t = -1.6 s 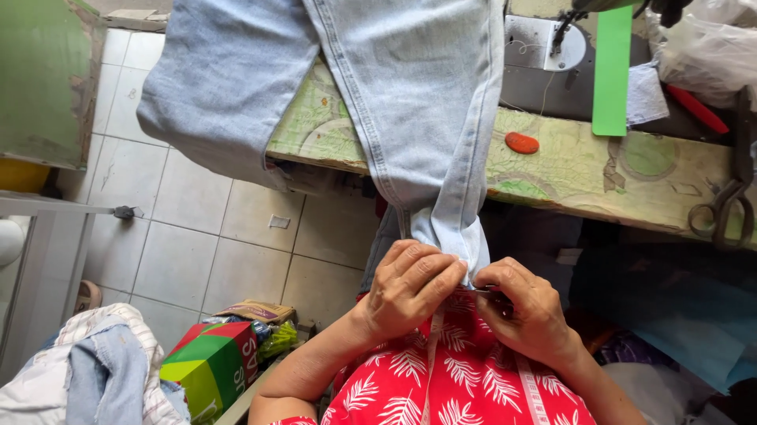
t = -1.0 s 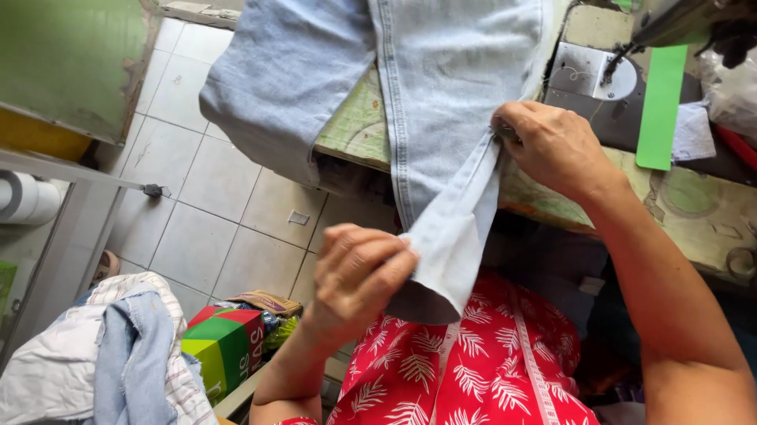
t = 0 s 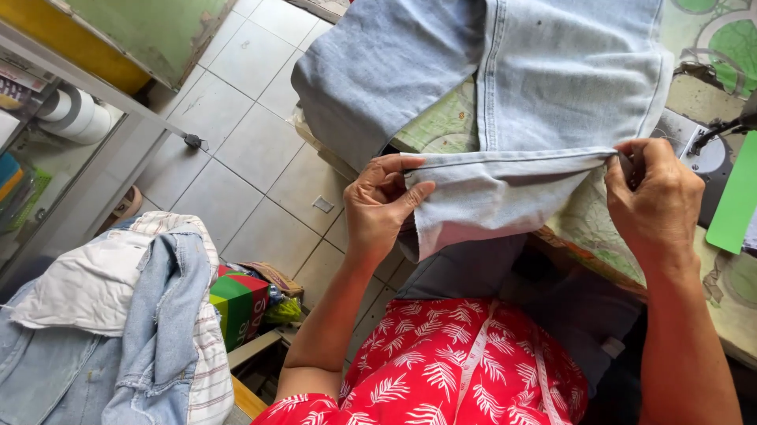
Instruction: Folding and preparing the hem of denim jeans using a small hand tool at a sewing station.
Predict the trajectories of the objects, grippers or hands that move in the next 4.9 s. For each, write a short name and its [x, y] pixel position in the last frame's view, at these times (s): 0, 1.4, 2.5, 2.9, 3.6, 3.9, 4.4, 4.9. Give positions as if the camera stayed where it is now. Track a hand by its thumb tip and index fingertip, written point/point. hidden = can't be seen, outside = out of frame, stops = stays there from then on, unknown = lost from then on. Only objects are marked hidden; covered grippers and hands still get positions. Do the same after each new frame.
light blue denim jeans: [520, 100] [517, 66] [543, 68] [548, 69] [537, 71] [512, 69] stops
red thread snips: [628, 166] [681, 250] stops
small metal razor blade: hidden hidden hidden hidden [572, 159] [557, 160] [554, 167] [565, 172]
left hand: [433, 187]/[421, 163] [417, 168]/[412, 158] [456, 165]/[450, 145] [468, 158]/[468, 135] [547, 172]/[562, 144] [551, 176]/[564, 152] [554, 183]/[570, 159] [555, 187]/[575, 160]
right hand: [616, 160]/[622, 153] outside outside outside [595, 167]/[591, 157] [576, 166]/[572, 156] [574, 169]/[563, 164] [586, 175]/[576, 172]

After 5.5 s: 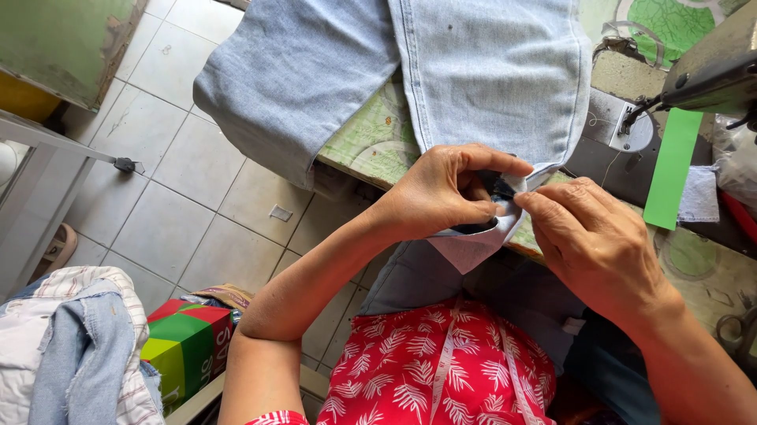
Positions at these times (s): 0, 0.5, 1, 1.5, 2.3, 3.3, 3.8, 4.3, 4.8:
light blue denim jeans: [455, 89] [456, 91] [457, 89] [454, 80] [444, 103] [417, 117] [413, 125] [412, 128] [406, 132]
small metal razor blade: hidden hidden [544, 167] [488, 150] [510, 168] hidden hidden [418, 258] [419, 254]
left hand: [508, 212]/[532, 175] [509, 213]/[530, 172] [485, 218]/[514, 148] [457, 220]/[467, 145] [409, 212]/[372, 187] [412, 270]/[414, 222] [420, 275]/[424, 227] [422, 281]/[426, 223] [420, 284]/[420, 211]
right hand: [532, 208]/[523, 196] [530, 200]/[523, 196] [563, 182]/[547, 182] [482, 169]/[495, 171] [514, 185]/[531, 164] [425, 256]/[412, 247] [437, 276]/[422, 256] [437, 268]/[426, 258] [444, 260]/[430, 252]

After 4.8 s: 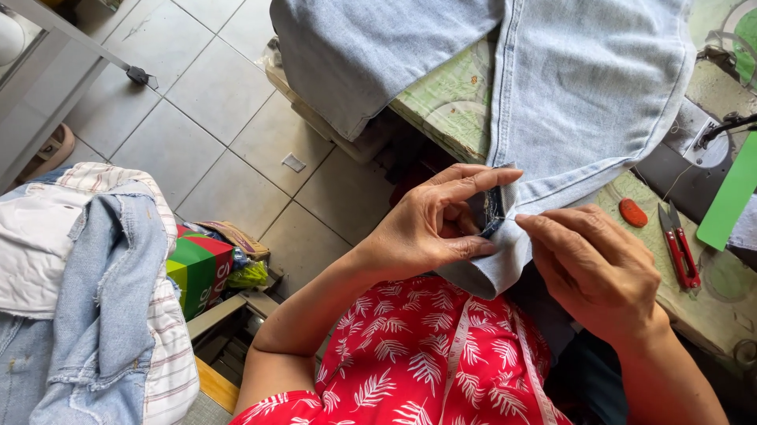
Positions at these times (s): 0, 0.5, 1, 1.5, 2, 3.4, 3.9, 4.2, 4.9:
light blue denim jeans: [532, 89] [528, 90] [529, 89] [518, 86] [525, 88] [514, 84] [506, 89] stops
small metal razor blade: [507, 218] [511, 219] [504, 183] [497, 149] [572, 123] [542, 171] [524, 182] [514, 188] [485, 205]
left hand: [499, 249]/[518, 176] [489, 254]/[511, 173] [469, 214]/[474, 174] [462, 198]/[431, 171] [441, 195]/[433, 176] [463, 208]/[476, 171] [472, 222]/[487, 182] [473, 224]/[487, 176] [474, 232]/[490, 165]
right hand: [532, 229]/[523, 219] [528, 228]/[523, 219] [504, 170]/[515, 175] [495, 175]/[485, 170] [560, 140]/[558, 138] [545, 176]/[563, 172] [495, 214]/[483, 206] [500, 219]/[486, 207] [508, 209]/[496, 204]

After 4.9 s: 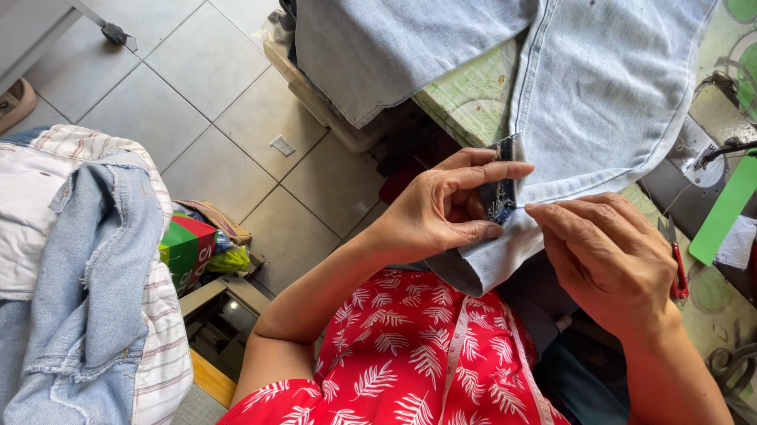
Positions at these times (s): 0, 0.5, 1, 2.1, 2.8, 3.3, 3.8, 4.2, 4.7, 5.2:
light blue denim jeans: [556, 89] [556, 88] [554, 89] [550, 87] [546, 93] stops
left hand: [503, 234]/[528, 168] [500, 236]/[521, 157] [498, 237]/[521, 159] [498, 203]/[510, 187] [500, 223]/[517, 202] [493, 223]/[515, 174] [500, 225]/[515, 170] [499, 227]/[520, 167] [505, 229]/[526, 158] [504, 237]/[528, 154]
right hand: [543, 214]/[535, 208] [547, 213]/[538, 208] [533, 224]/[521, 205] [511, 160]/[515, 163] [549, 201]/[540, 205] [525, 212]/[520, 207] [545, 212]/[536, 205] [533, 216]/[523, 207] [538, 216]/[528, 205] [547, 217]/[539, 207]

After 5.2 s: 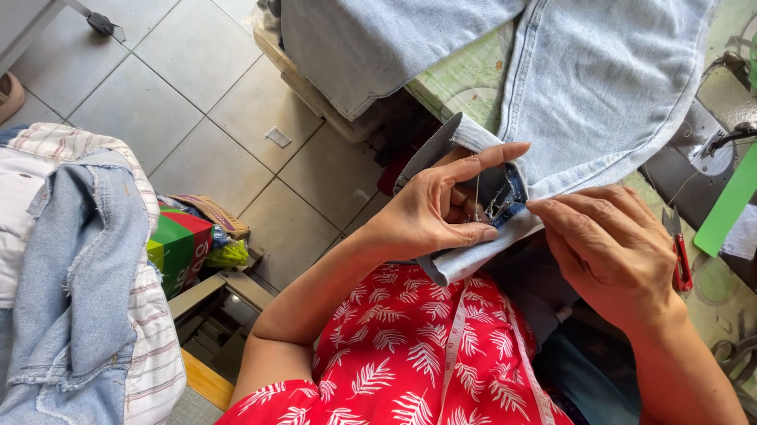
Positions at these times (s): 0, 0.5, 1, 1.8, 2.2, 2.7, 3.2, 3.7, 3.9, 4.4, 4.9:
small metal razor blade: [522, 204] [535, 202] [548, 182] [569, 151] [592, 153] [531, 189] [517, 197] [523, 199] stops
left hand: [500, 235]/[525, 147] [498, 239]/[518, 142] [496, 233]/[520, 155] [513, 204]/[540, 181] [518, 200]/[537, 165] [515, 206]/[533, 169] [513, 214]/[542, 178] [517, 223]/[549, 169] [520, 228]/[551, 167] [519, 228]/[552, 163] [511, 231]/[550, 154]
right hand: [545, 213]/[537, 204] [555, 214]/[550, 201] [545, 161]/[545, 152] [590, 162]/[582, 160] [601, 167]/[607, 152] [562, 189]/[548, 184] [547, 204]/[534, 196] [551, 204]/[540, 198] stops

